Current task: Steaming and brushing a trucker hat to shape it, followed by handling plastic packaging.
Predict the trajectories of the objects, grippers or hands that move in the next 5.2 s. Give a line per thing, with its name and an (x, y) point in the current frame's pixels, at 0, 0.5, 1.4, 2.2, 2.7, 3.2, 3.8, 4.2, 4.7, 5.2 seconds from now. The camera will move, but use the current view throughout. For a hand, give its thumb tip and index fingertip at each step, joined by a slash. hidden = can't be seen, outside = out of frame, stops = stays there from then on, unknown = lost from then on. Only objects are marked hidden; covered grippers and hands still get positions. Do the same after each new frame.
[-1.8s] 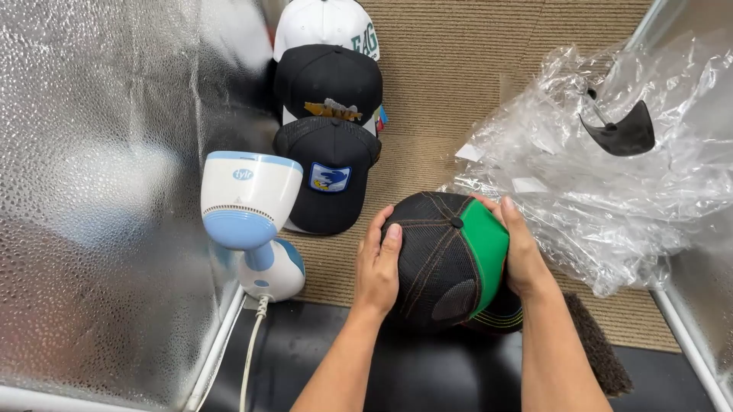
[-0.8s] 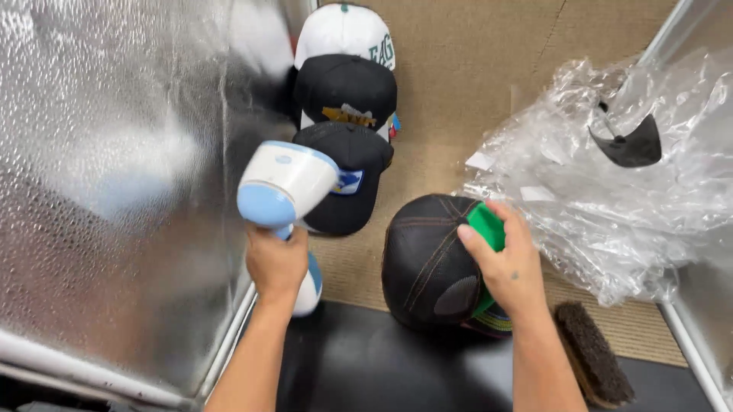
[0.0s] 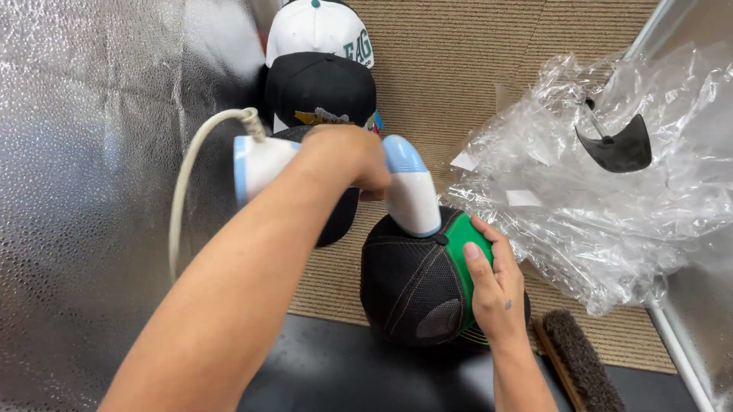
black and green trucker hat: (431, 277) (426, 274) (429, 276) (429, 277) (428, 278) (428, 276) (428, 276) (433, 276) (446, 304) (460, 317)
white and blue handheld steamer: (344, 174) (349, 161) (348, 170) (338, 175) (348, 167) (362, 160) (390, 159) (293, 218) (324, 279) (339, 289)
left hand: (364, 197)/(363, 173) (381, 179)/(379, 178) (384, 192)/(377, 178) (377, 197)/(366, 187) (383, 189)/(375, 184) (389, 185)/(387, 171) (421, 181)/(416, 174) (321, 227)/(313, 212) (359, 263)/(352, 244) (373, 279)/(372, 270)
right hand: (467, 238)/(474, 214) (481, 245)/(476, 220) (478, 244)/(475, 222) (481, 245)/(477, 224) (480, 246)/(474, 224) (475, 239)/(475, 216) (484, 240)/(487, 224) (477, 241)/(479, 221) (436, 213)/(442, 202) (437, 209)/(431, 207)

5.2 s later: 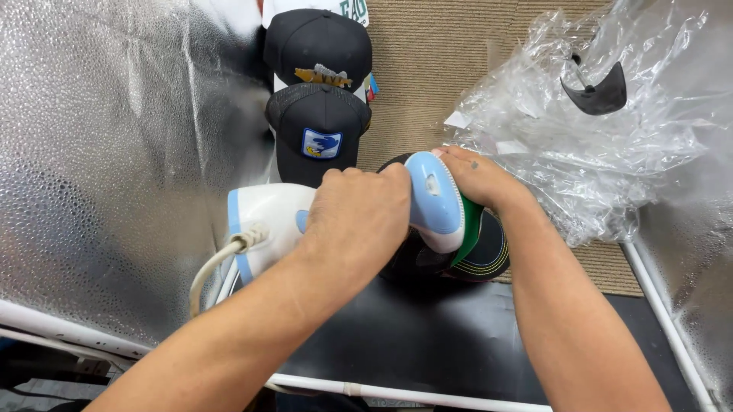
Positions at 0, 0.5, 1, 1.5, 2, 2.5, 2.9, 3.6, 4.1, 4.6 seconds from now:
black and green trucker hat: (454, 250) (448, 253) (434, 218) (432, 217) (432, 220) (434, 218) (435, 215) (444, 216) (456, 214) (429, 208)
white and blue handheld steamer: (348, 215) (359, 214) (325, 183) (318, 167) (317, 182) (323, 277) (353, 294) (329, 252) (342, 254) (355, 293)
left hand: (377, 210)/(376, 202) (392, 214)/(384, 200) (364, 182)/(334, 160) (360, 173)/(334, 150) (355, 179)/(327, 161) (349, 267)/(307, 258) (365, 272)/(335, 261) (368, 272)/(344, 240) (381, 249)/(381, 236) (372, 282)/(386, 280)
right hand: (433, 151)/(427, 154) (436, 154)/(429, 154) (430, 150)/(424, 157) (431, 143)/(428, 154) (435, 150)/(433, 155) (433, 151)/(431, 160) (442, 150)/(442, 149) (442, 152)/(439, 154) (441, 154)/(440, 155) (441, 151)/(449, 177)

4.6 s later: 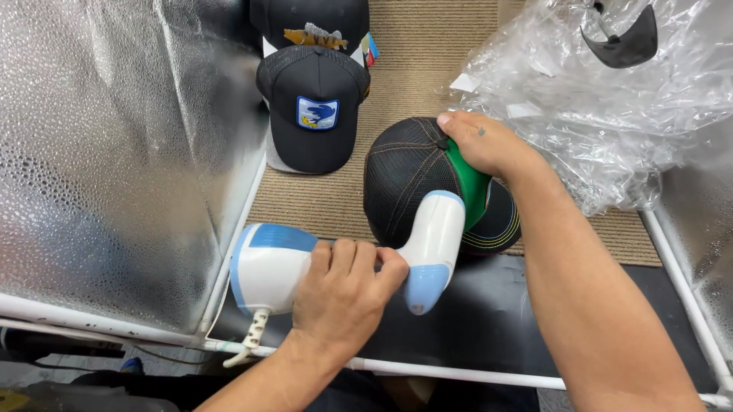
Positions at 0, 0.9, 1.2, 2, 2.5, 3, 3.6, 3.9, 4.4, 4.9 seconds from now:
black and green trucker hat: (431, 179) (438, 189) (437, 188) (442, 190) (442, 189) (432, 187) (427, 190) stops
white and blue handheld steamer: (349, 270) (306, 234) (317, 239) (311, 175) (312, 149) (273, 158) (297, 126) (340, 98) (340, 88) (343, 90)
left hand: (367, 258)/(382, 256) (303, 253)/(304, 221) (324, 264)/(320, 231) (349, 180)/(340, 146) (349, 149)/(339, 142) (312, 170)/(298, 151) (320, 142)/(310, 127) (373, 113)/(364, 89) stops
right hand: (443, 116)/(452, 145) (442, 119)/(436, 119) (431, 122)/(422, 124) (431, 114)/(422, 126) (431, 112)/(427, 128) (435, 111)/(432, 129) (432, 159)/(470, 139) (426, 172)/(474, 139) stops

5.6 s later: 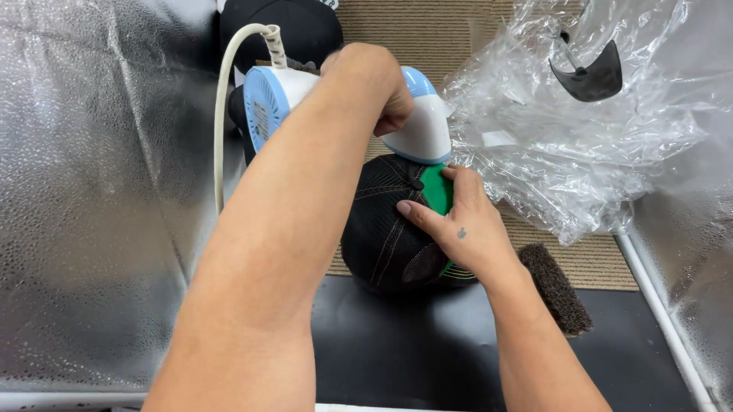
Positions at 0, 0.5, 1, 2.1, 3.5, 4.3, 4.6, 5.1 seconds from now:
black and green trucker hat: (401, 222) (409, 224) (399, 174) (415, 216) (408, 223) (401, 224) (407, 237) (416, 225)
white and blue handheld steamer: (344, 112) (257, 185) (340, 251) (282, 296) (220, 202) (213, 201) stops
left hand: (375, 127)/(369, 132) (293, 186)/(286, 186) (385, 238)/(386, 219) (293, 288)/(297, 281) (249, 194)/(213, 197) (310, 186)/(328, 178) (334, 243)/(332, 223) (385, 265)/(357, 247)
right hand: (405, 205)/(445, 172) (423, 164)/(443, 172) (408, 156)/(413, 152) (412, 159)/(420, 153) (405, 162)/(406, 149) (466, 218)/(476, 213) (455, 224)/(470, 191) (470, 182)/(456, 160)

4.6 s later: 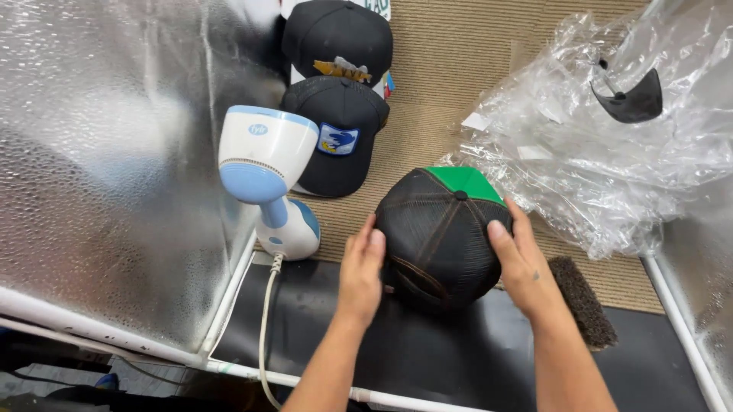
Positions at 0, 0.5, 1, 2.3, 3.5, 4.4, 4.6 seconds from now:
white and blue handheld steamer: (270, 183) (270, 183) (270, 183) (321, 260) (350, 314) (344, 282) (340, 319)
left hand: (374, 234)/(370, 217) (421, 259)/(393, 241) (383, 217)/(385, 223) (335, 214)/(326, 230) (370, 262)/(365, 289) (362, 234)/(354, 262) (362, 267)/(356, 285)
right hand: (494, 224)/(506, 198) (507, 189)/(493, 169) (507, 183)/(489, 170) (447, 144)/(449, 151) (446, 148)/(443, 154) (449, 151)/(445, 156) (450, 154)/(445, 166)

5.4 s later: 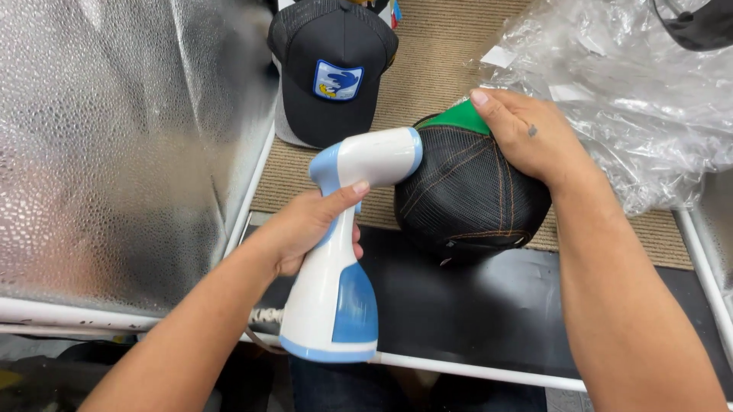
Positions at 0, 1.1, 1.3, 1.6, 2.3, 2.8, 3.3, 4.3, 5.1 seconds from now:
black and green trucker hat: (472, 183) (472, 182) (473, 181) (477, 182) (490, 179) (496, 182) (514, 187) (502, 185) (489, 184)
white and blue handheld steamer: (338, 243) (436, 328) (427, 323) (384, 286) (355, 241) (344, 196) (361, 199) (347, 187) (342, 146)
left hand: (372, 186)/(358, 217) (423, 276)/(431, 295) (414, 270)/(424, 296) (376, 225)/(389, 267) (387, 258)/(353, 215) (405, 201)/(392, 170) (419, 181)/(426, 171) (408, 187)/(418, 168) (405, 174)/(384, 136)
right hand: (478, 85)/(470, 95) (478, 95)/(464, 108) (476, 96)/(475, 129) (476, 95)/(463, 117) (488, 88)/(476, 108) (489, 85)/(509, 136) (506, 84)/(475, 108) (504, 90)/(475, 111) (492, 83)/(477, 111)

